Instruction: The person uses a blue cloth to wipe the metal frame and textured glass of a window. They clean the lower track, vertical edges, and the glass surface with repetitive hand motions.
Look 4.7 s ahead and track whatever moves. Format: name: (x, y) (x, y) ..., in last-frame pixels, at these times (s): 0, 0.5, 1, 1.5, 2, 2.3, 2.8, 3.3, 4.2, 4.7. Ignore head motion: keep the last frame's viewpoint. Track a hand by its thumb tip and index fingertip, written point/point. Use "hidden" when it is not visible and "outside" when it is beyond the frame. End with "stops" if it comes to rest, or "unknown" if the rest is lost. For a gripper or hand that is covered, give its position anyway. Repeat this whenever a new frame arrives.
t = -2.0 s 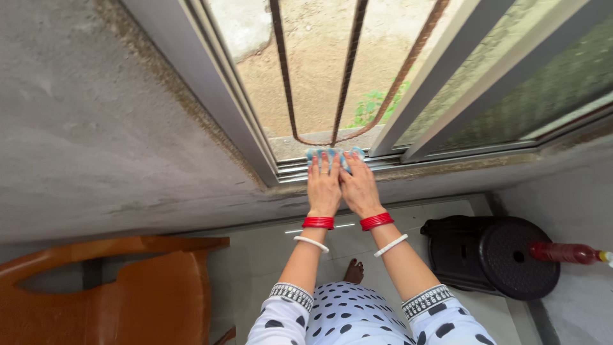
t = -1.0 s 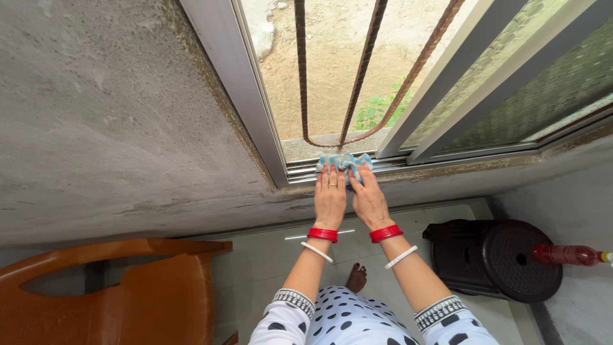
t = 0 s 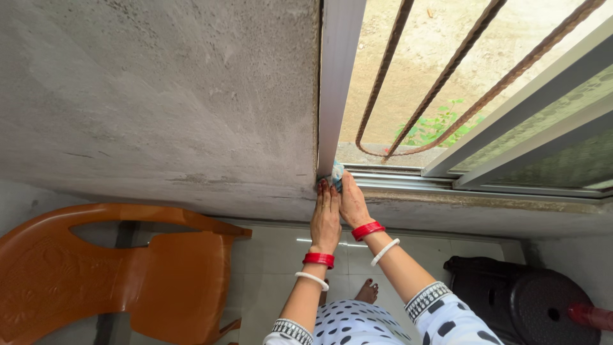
blue and white cloth: (336, 175) (338, 135) (344, 110) (341, 162) (339, 183) (354, 186) (408, 192) (363, 147) (348, 167) (404, 182)
left hand: (332, 210)/(332, 185) (347, 167)/(342, 146) (344, 156)/(342, 132) (340, 196)/(340, 176) (336, 215)/(335, 194) (355, 226)/(354, 200) (401, 233)/(406, 206) (381, 189)/(372, 174) (363, 200)/(359, 184) (404, 215)/(408, 200)
right hand: (336, 186)/(339, 169) (329, 144)/(343, 115) (331, 129)/(349, 97) (339, 171)/(345, 150) (340, 195)/(340, 181) (358, 200)/(358, 183) (411, 207)/(413, 188) (371, 170)/(374, 137) (358, 181)/(353, 160) (413, 197)/(413, 177)

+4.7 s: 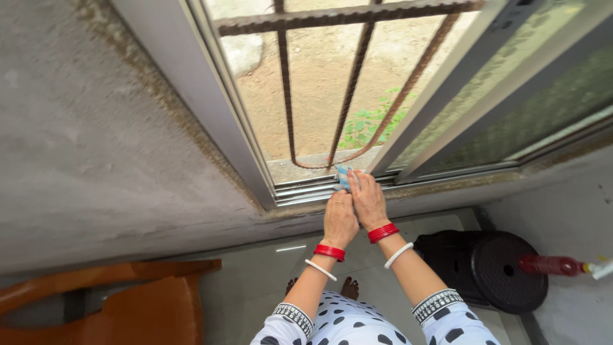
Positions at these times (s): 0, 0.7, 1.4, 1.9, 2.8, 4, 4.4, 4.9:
blue and white cloth: (344, 177) (426, 130) (382, 172) (394, 163) (501, 80) (379, 180) (425, 130) (436, 130)
left hand: (352, 208)/(352, 194) (397, 140)/(405, 117) (366, 181)/(366, 161) (378, 169)/(380, 150) (461, 110)/(480, 74) (360, 187)/(366, 172) (411, 148)/(417, 118) (420, 146)/(432, 128)
right hand: (356, 190)/(351, 171) (428, 151)/(429, 138) (374, 183)/(381, 175) (387, 175)/(394, 166) (477, 109)/(491, 82) (372, 195)/(372, 181) (422, 152)/(429, 133) (428, 151)/(430, 137)

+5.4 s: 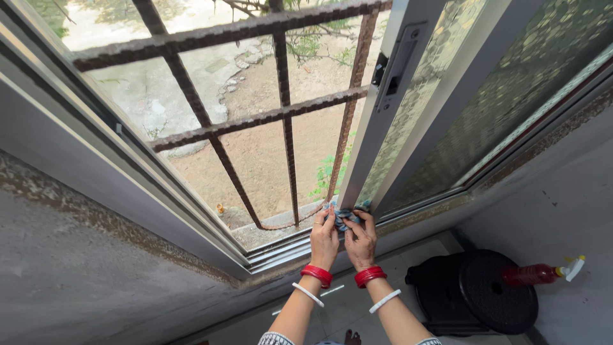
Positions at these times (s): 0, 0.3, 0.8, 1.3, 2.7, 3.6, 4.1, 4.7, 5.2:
blue and white cloth: (346, 217) (344, 229) (351, 218) (353, 221) (277, 228) (225, 214) (232, 228) (237, 190) (337, 130)
sliding textured glass window panel with latch: (450, 91) (450, 91) (450, 91) (451, 130) (319, 160) (278, 177) stops
left hand: (332, 226)/(334, 206) (328, 238)/(330, 224) (340, 222)/(343, 205) (349, 226)/(344, 207) (279, 249)/(272, 233) (245, 237)/(234, 221) (267, 246)/(249, 233) (262, 233)/(228, 228) (332, 190)/(326, 166)
right hand: (349, 227)/(346, 219) (344, 244)/(340, 232) (353, 225)/(357, 215) (354, 227)/(360, 219) (284, 226)/(276, 211) (228, 214)/(221, 204) (230, 231)/(218, 231) (204, 211)/(194, 186) (330, 140)/(348, 110)

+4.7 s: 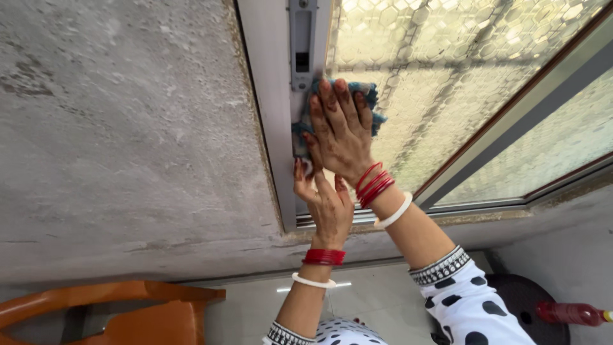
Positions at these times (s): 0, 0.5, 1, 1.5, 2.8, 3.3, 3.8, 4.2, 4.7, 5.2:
blue and white cloth: (340, 113) (467, 75) (432, 138) (362, 115) (379, 196) (322, 204) (323, 213) (370, 209) (358, 212) (303, 216)
left hand: (339, 172)/(313, 153) (424, 147)/(434, 115) (406, 180)/(409, 150) (343, 170)/(325, 148) (358, 225)/(361, 198) (313, 238)/(301, 210) (325, 251)/(317, 224) (365, 245)/(367, 220) (358, 246)/(353, 220) (326, 241)/(304, 220)
right hand: (302, 125)/(312, 88) (459, 82)/(505, 46) (432, 134)/(479, 119) (337, 132)/(342, 100) (386, 196)/(402, 193) (308, 211)/(326, 194) (319, 224)/(311, 211) (372, 217)/(370, 206) (356, 219)/(361, 209) (309, 228)/(303, 215)

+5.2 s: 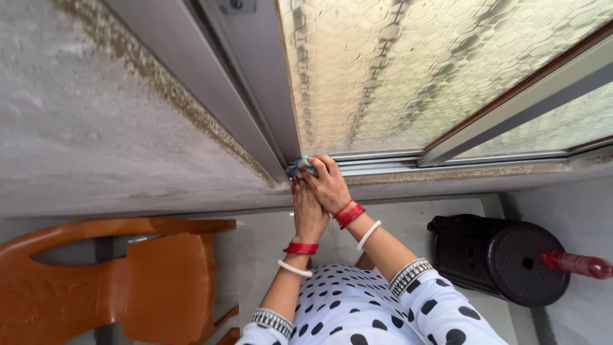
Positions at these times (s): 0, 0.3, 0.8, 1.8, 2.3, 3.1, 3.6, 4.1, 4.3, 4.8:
blue and white cloth: (304, 168) (307, 165) (298, 87) (370, 96) (528, 41) (425, 116) (346, 9) outside outside outside
left hand: (328, 194)/(304, 171) (338, 193)/(307, 170) (349, 153)/(304, 125) (386, 147)/(358, 114) (459, 101)/(483, 66) (395, 158)/(401, 127) (336, 122)/(326, 85) (318, 125)/(280, 87) (315, 129)/(269, 91) (433, 108)/(454, 38)
right hand: (309, 181)/(302, 167) (307, 176)/(299, 165) (280, 116)/(271, 103) (378, 103)/(386, 88) (511, 53)/(582, 19) (404, 122)/(453, 104) (300, 56)/outside (273, 0)/outside (267, 16)/outside outside

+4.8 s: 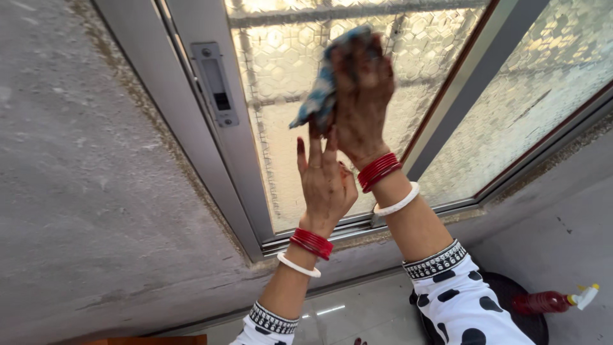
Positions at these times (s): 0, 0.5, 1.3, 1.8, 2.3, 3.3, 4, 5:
blue and white cloth: (333, 77) (400, 114) (304, 180) (328, 195) (356, 207) (268, 236) (325, 239) (368, 232)
left hand: (339, 166)/(330, 127) (362, 183)/(375, 145) (309, 223)/(290, 196) (330, 235)/(316, 209) (348, 239)/(346, 217) (277, 265)/(264, 244) (318, 277)/(313, 256) (356, 241)/(354, 225)
right hand: (315, 92)/(338, 49) (403, 122)/(425, 93) (291, 193)/(313, 174) (320, 204)/(338, 184) (349, 214)/(372, 202) (263, 256)/(261, 239) (339, 247)/(333, 234) (365, 238)/(371, 230)

